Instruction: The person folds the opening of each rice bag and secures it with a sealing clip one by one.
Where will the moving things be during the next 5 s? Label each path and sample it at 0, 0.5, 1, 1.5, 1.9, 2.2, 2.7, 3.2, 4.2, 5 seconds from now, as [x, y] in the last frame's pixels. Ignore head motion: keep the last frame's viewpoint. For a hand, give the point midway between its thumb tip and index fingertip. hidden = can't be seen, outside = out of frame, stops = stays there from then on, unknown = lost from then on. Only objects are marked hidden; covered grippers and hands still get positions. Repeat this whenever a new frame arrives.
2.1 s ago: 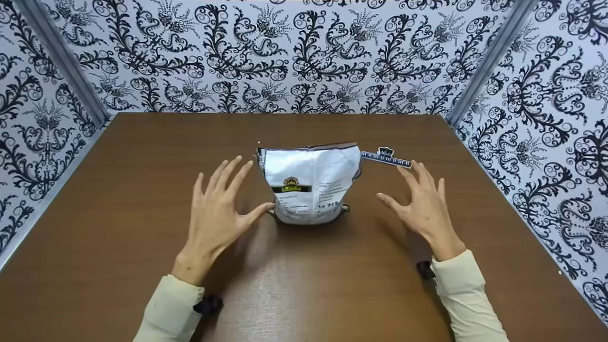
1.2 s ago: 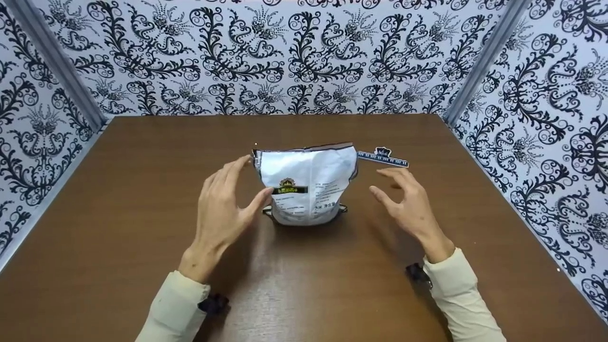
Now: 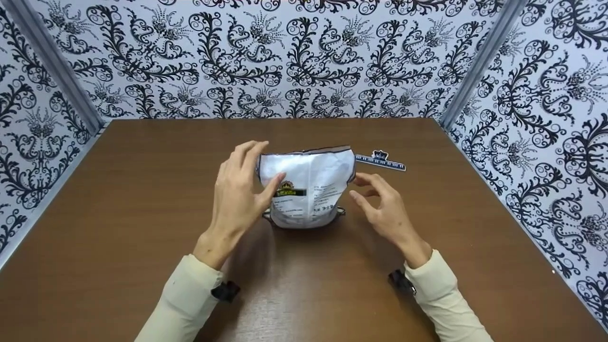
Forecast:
left hand: [278, 161] [291, 163] [297, 163] [305, 162] [316, 160] [321, 159] [330, 158] [336, 157] [332, 154] [341, 155]
right hand: [354, 188] [350, 190] [351, 188] [351, 186] [349, 185] [349, 186] [349, 184] [352, 179] [355, 180] [353, 175]

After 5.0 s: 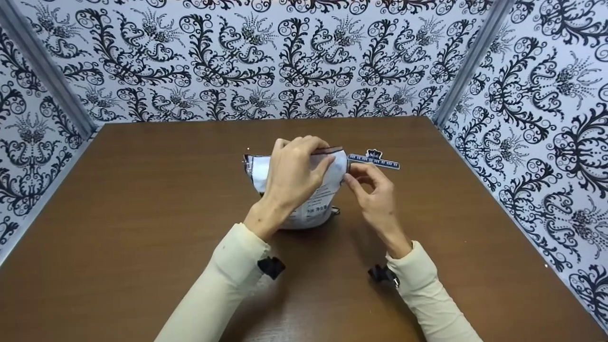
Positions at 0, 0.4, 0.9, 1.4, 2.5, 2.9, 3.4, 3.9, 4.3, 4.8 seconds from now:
right hand: [346, 175] [348, 177] [349, 177] [348, 179] [350, 187] [350, 187] [348, 181] [345, 170] [336, 168] [333, 169]

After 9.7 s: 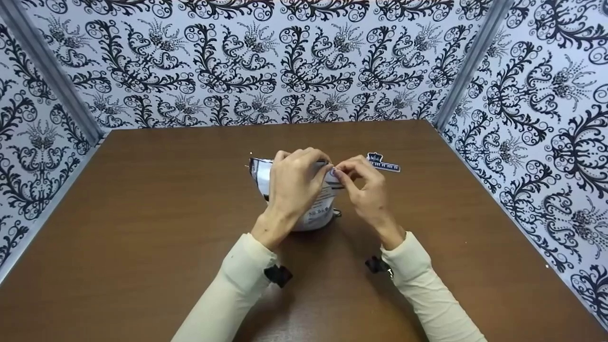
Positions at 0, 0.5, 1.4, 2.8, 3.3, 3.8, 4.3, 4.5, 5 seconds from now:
right hand: [337, 174] [339, 177] [341, 182] stops

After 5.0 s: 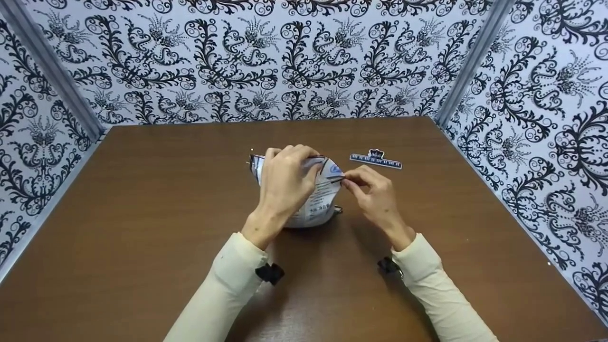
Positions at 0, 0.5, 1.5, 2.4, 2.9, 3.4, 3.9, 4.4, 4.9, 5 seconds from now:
right hand: [344, 182] [345, 184] [356, 171] [374, 168] [377, 168] [381, 168] [380, 165] [377, 162] stops

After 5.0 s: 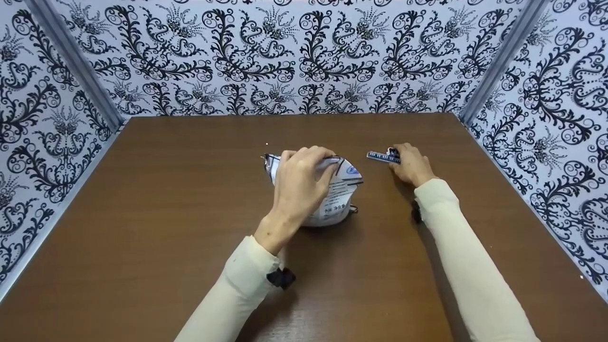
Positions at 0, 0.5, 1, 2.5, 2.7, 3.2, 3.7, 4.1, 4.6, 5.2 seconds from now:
piano-key sealing clip: [391, 157] [391, 162] [390, 162] [381, 158] [378, 159] [378, 161] [381, 167] [384, 169] [386, 172] [385, 176]
right hand: [394, 157] [397, 161] [398, 161] [384, 156] [381, 157] [383, 161] [387, 168] [391, 170] [394, 174] [394, 179]

